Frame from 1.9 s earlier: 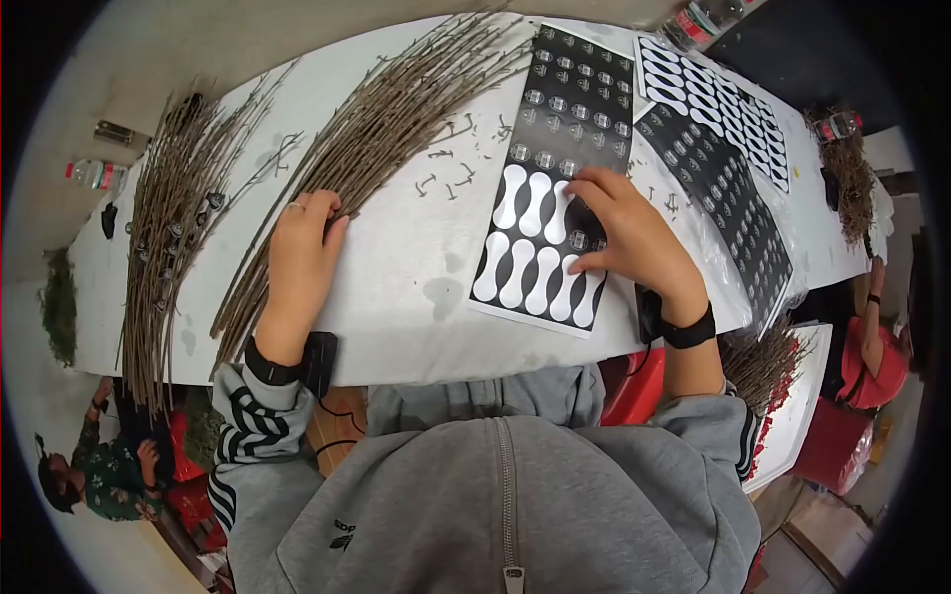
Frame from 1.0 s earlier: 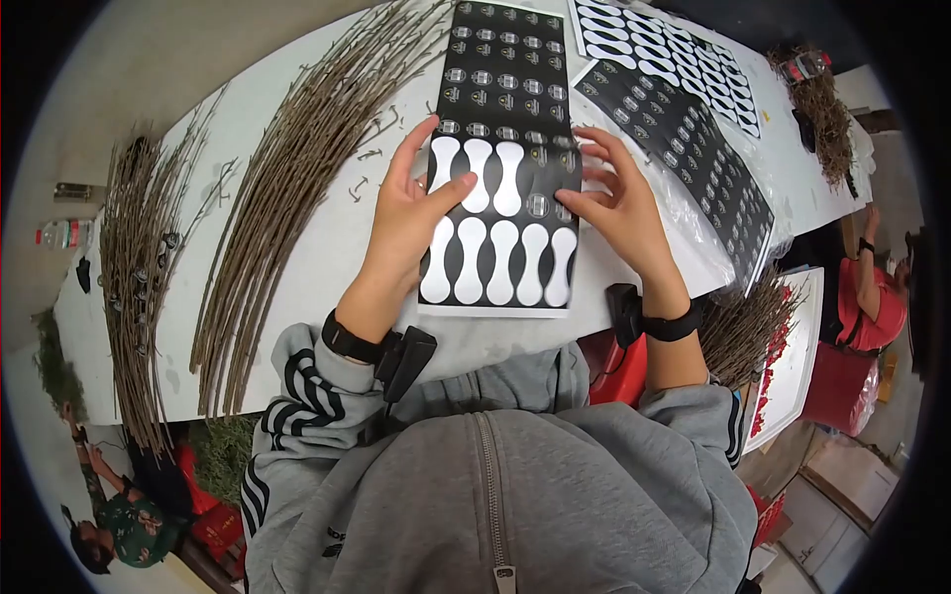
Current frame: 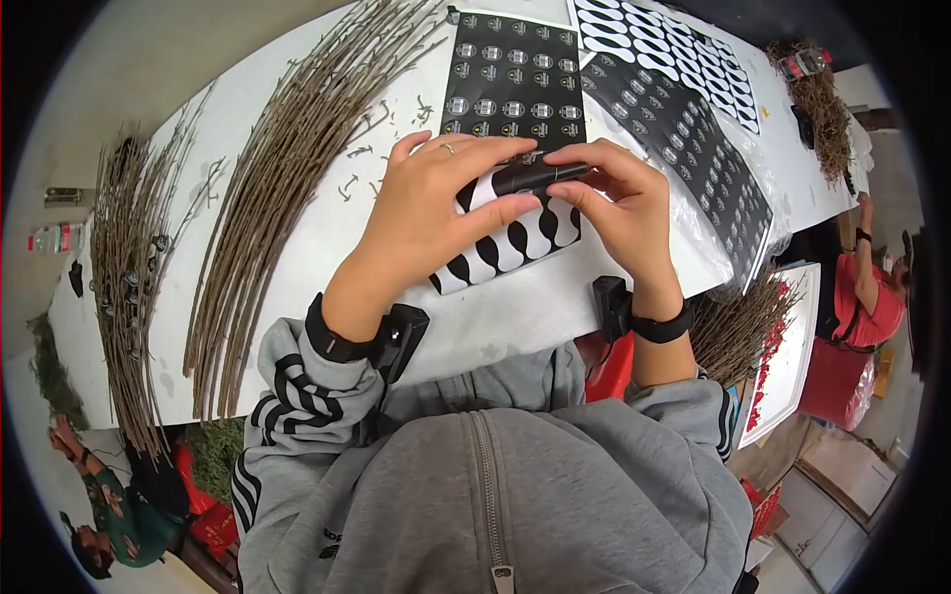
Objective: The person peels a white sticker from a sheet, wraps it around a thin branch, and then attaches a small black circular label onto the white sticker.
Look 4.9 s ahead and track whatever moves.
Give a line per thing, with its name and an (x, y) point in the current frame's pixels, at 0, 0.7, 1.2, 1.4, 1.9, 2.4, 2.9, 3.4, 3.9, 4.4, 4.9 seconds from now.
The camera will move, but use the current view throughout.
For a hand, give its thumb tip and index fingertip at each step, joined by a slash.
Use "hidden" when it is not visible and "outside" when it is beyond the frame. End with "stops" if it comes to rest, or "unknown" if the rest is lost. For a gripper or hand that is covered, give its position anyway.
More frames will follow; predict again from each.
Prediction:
black sticker sheet with white peeled spaces: (513, 141) (511, 155) (512, 156) (514, 156) (490, 165) (478, 171) (464, 184) (456, 178) (459, 174) (487, 190) (502, 170)
dumbbell-shaped black label with white back: (528, 175) (525, 181) (525, 189) (527, 188) (520, 184) (500, 188) (516, 214) (517, 227) (525, 226) (571, 145) (526, 119)
dumbbell-shaped black label with white back: (568, 171) (559, 182) (554, 190) (554, 190) (554, 192) hidden hidden hidden hidden (550, 234) (563, 212)
left hand: (522, 209)/(519, 148) (531, 203)/(520, 177) (525, 189)/(520, 181) (522, 190)/(523, 174) (450, 218)/(405, 147) (440, 240)/(444, 196) (449, 256)/(469, 210) (498, 243)/(478, 199) (507, 244)/(490, 201) (478, 258)/(441, 199) (518, 268)/(522, 212)
right hand: (561, 187)/(554, 159) (559, 181)/(558, 158) (551, 177)/(549, 166) (554, 175)/(552, 169) (551, 178)/(550, 158) (516, 235)/(517, 196) (520, 256)/(517, 208) (528, 246)/(522, 220) (542, 227)/(538, 220) (582, 141)/(575, 139) (581, 107)/(557, 95)

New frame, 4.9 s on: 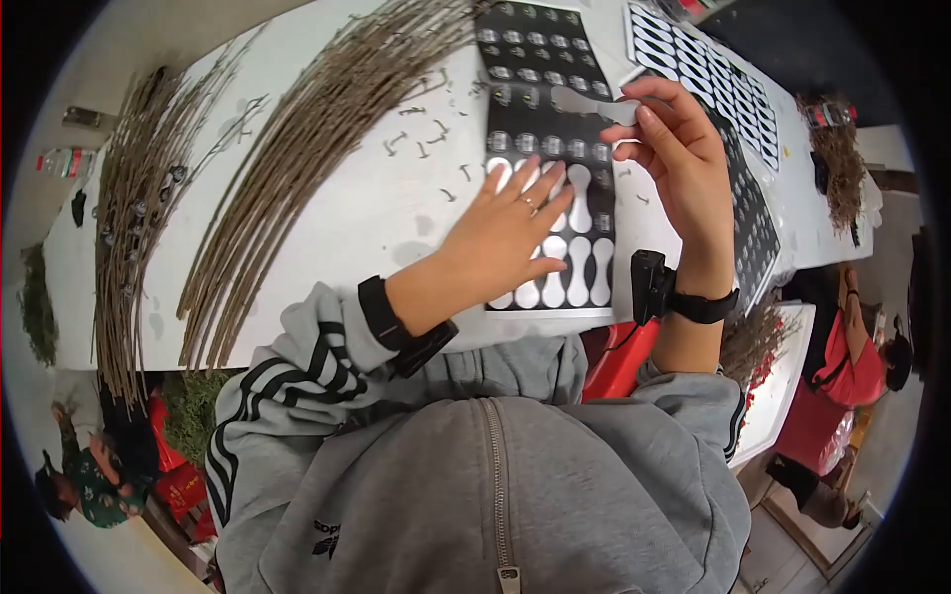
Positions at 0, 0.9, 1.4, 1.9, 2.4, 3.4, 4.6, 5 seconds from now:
dumbbell-shaped black label with white back: (594, 107) (515, 68) (573, 15) (592, 25) (589, 33) (449, 86) (445, 109) (458, 109)
thin forked brown branch: hidden (269, 148) (342, 150) (412, 134) (406, 152) (420, 154) (411, 154) (415, 148)
left hand: (552, 249)/(566, 196) (263, 136)/(257, 126) (348, 153)/(356, 137) (420, 153)/(422, 132) (401, 156)/(418, 118) (412, 103)/(418, 89) (425, 110)/(422, 101) (445, 124)/(447, 111)
right hand: (646, 107)/(625, 92) (526, 65)/(521, 51) (611, 47)/(589, 32) (648, 55)/(631, 37) (648, 57)/(629, 42) (472, 102)/(468, 85) (462, 120)/(462, 98) (466, 118)/(466, 100)

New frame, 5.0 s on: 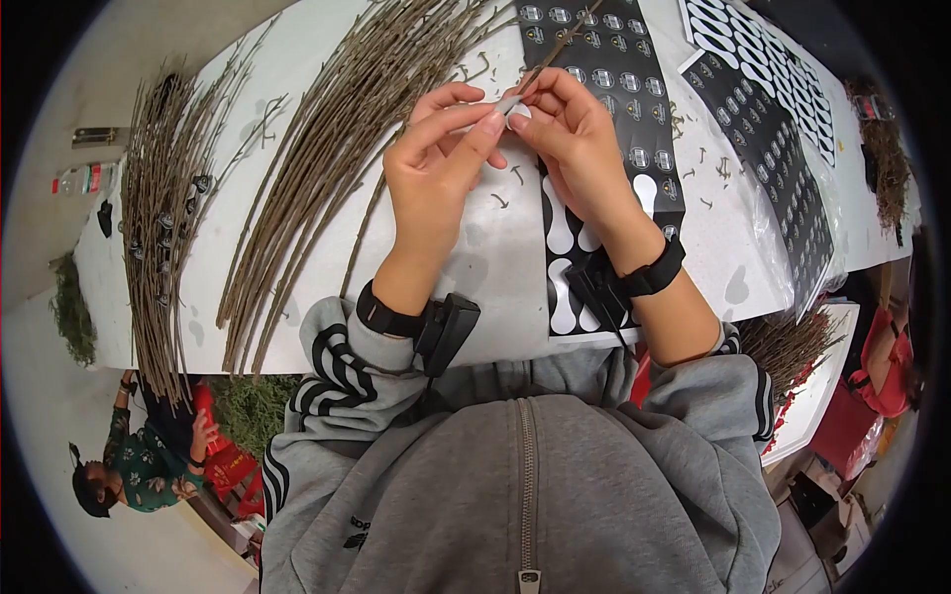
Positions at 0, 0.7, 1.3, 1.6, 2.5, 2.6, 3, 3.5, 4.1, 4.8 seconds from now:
dumbbell-shaped black label with white back: (507, 107) (484, 118) (504, 124) (502, 121) (511, 136) (505, 135) (514, 127) (514, 125) (521, 131) (508, 115)
thin forked brown branch: (461, 156) (461, 164) (469, 168) (480, 168) (482, 174) (480, 174) (480, 174) (485, 170) stops
left hand: (494, 128)/(494, 110) (460, 105)/(460, 95) (461, 108)/(465, 103) (481, 117)/(486, 112) (479, 117)/(493, 116) (476, 115)/(490, 113) (477, 117)/(491, 112) (486, 122)/(495, 113) (490, 117)/(496, 109) (481, 118)/(493, 107)
right hand: (516, 117)/(516, 94) (510, 118)/(514, 89) (550, 157)/(522, 133) (560, 144)/(515, 136) (545, 146)/(523, 140) (544, 144)/(520, 138) (545, 131)/(521, 125) (533, 127)/(526, 118) (543, 151)/(543, 146) (518, 110)/(521, 103)

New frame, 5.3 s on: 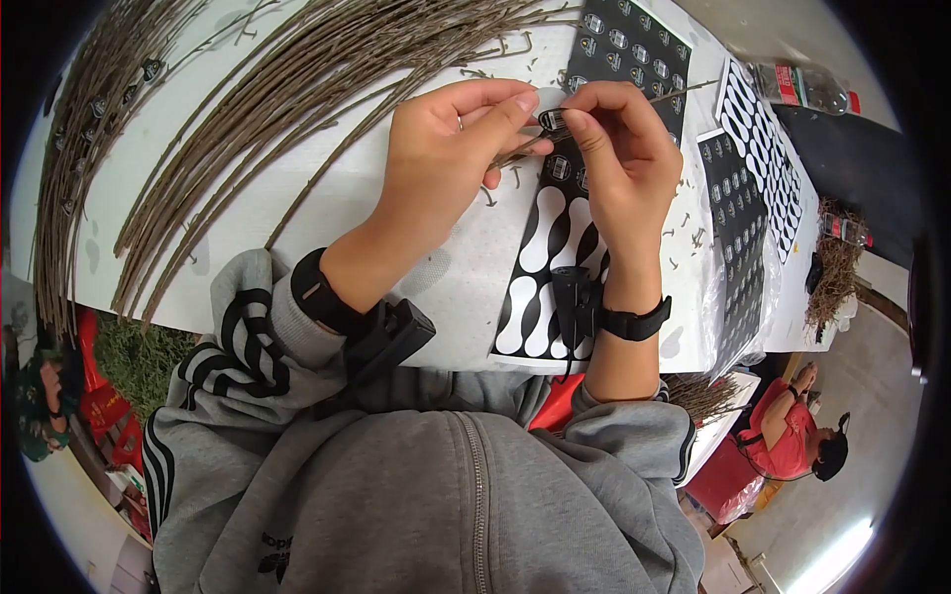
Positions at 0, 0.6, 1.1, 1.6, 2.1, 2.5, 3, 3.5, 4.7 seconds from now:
dumbbell-shaped black label with white back: (550, 114) (546, 112) (548, 111) (548, 107) (545, 104) (543, 105) (542, 105) (551, 100) (573, 111)
thin forked brown branch: (499, 159) (496, 156) (498, 155) (500, 158) (495, 159) (495, 160) (496, 160) (499, 150) (495, 110)
left hand: (526, 97)/(535, 99) (514, 88)/(521, 94) (516, 91)/(516, 82) (524, 98)/(531, 92) (514, 85)/(528, 94) (512, 83)/(529, 94) (515, 87)/(533, 93) (534, 99)/(536, 83) (507, 104)/(524, 80)
right hand: (570, 113)/(574, 106) (570, 132)/(575, 130) (571, 137)/(578, 131) (561, 107)/(565, 98) (557, 103)/(562, 92) (557, 104)/(559, 92) (558, 101)/(560, 88) (557, 96)/(575, 88) (616, 108)/(594, 124)

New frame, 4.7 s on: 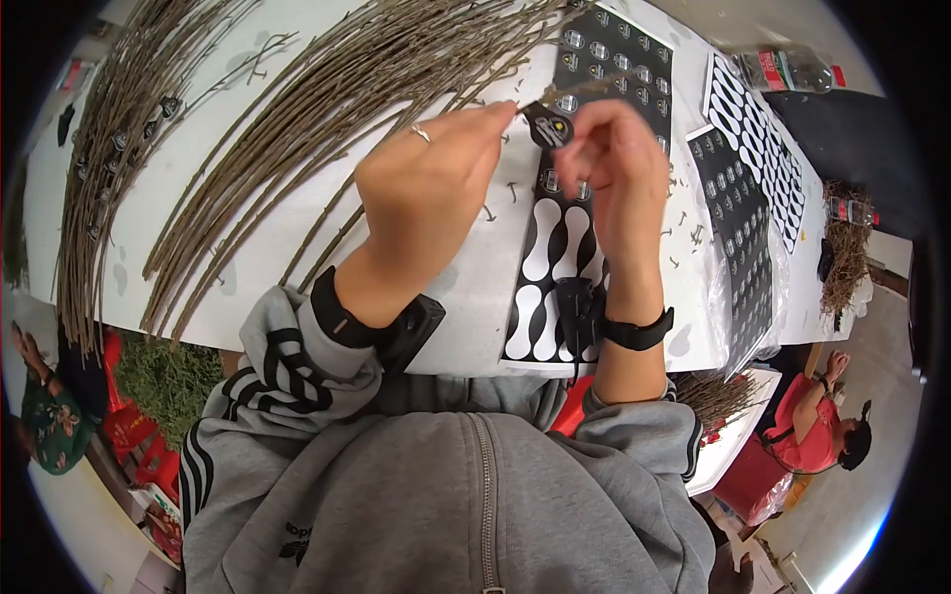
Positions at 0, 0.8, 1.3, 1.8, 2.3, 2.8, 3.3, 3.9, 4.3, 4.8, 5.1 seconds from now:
black sticker sheet with white peeled spaces: (580, 186) (580, 186) (580, 186) (580, 186) (580, 186) (580, 186) (580, 186) (580, 186) (580, 186) (598, 201) (598, 208)
dumbbell-shaped black label with white back: (550, 128) (536, 123) (536, 138) (539, 147) (563, 117) (555, 121) (158, 110) (179, 124) stops
thin forked brown branch: (475, 137) (475, 139) (474, 142) (474, 146) (461, 152) (442, 168) (106, 196) (142, 166) stops
thin forked brown branch: hidden hidden hidden hidden hidden (359, 164) (359, 164) (359, 164) (351, 149) (374, 158) (386, 152)
dumbbell-shaped black label with white back: hidden hidden hidden hidden hidden hidden hidden (655, 251) (650, 261) (643, 272) (640, 276)
left hand: (491, 128)/(502, 105) (501, 129)/(514, 96) (489, 128)/(503, 72) (497, 136)/(517, 82) (480, 122)/(513, 65) (429, 217)/(435, 199) (82, 205)/(90, 193) (169, 204)/(165, 185) (335, 186)/(340, 153) (358, 185)/(367, 158) (379, 179)/(374, 167)
right hand: (588, 120)/(571, 137) (542, 120)/(504, 166) (552, 119)/(545, 121) (543, 137)/(541, 138) (584, 118)/(574, 106) (593, 129)/(572, 115) (601, 132)/(591, 92) (693, 183)/(699, 149) (626, 255)/(638, 200) (629, 326)/(646, 276) (629, 320)/(643, 291)

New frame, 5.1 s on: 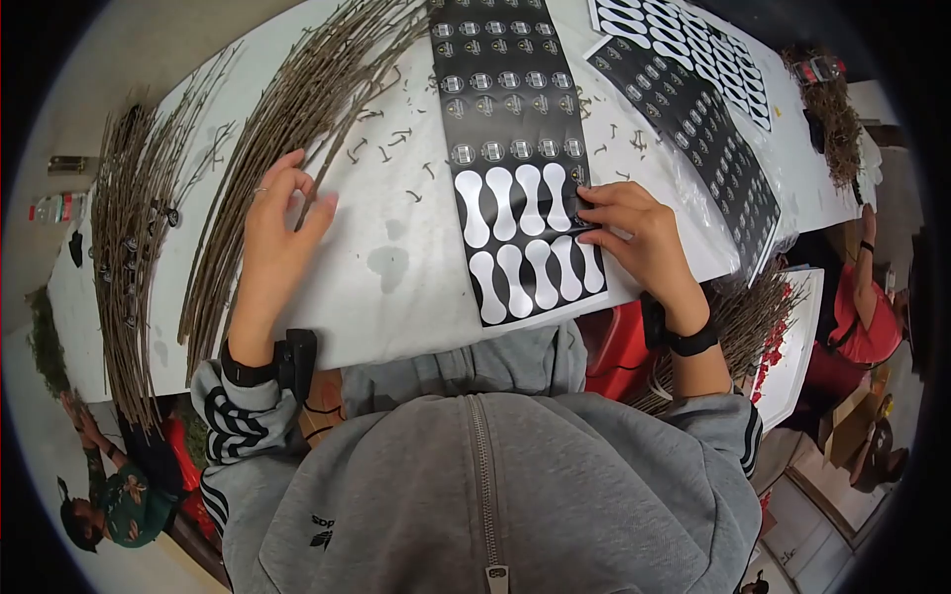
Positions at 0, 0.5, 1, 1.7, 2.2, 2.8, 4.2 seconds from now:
black sticker sheet with white peeled spaces: (514, 154) (516, 155) (514, 157) (512, 158) (513, 158) (512, 158) (503, 137)
thin forked brown branch: (316, 181) (332, 160) (335, 161) (343, 165) (349, 167) (350, 167) (414, 182)
dumbbell-shaped black label with white back: (578, 198) (579, 197) (578, 198) (578, 197) (578, 197) (578, 197) (604, 100)
left hand: (312, 202)/(306, 195) (322, 185)/(335, 147) (327, 183)/(340, 139) (335, 185)/(350, 147) (351, 184)/(356, 152) (353, 184)/(356, 152) (406, 199)/(427, 183)
right hand: (588, 245)/(587, 210) (590, 240)/(591, 216) (594, 240)/(589, 220) (597, 239)/(589, 220) (598, 236)/(588, 219) (597, 234)/(590, 221) (626, 99)/(613, 93)

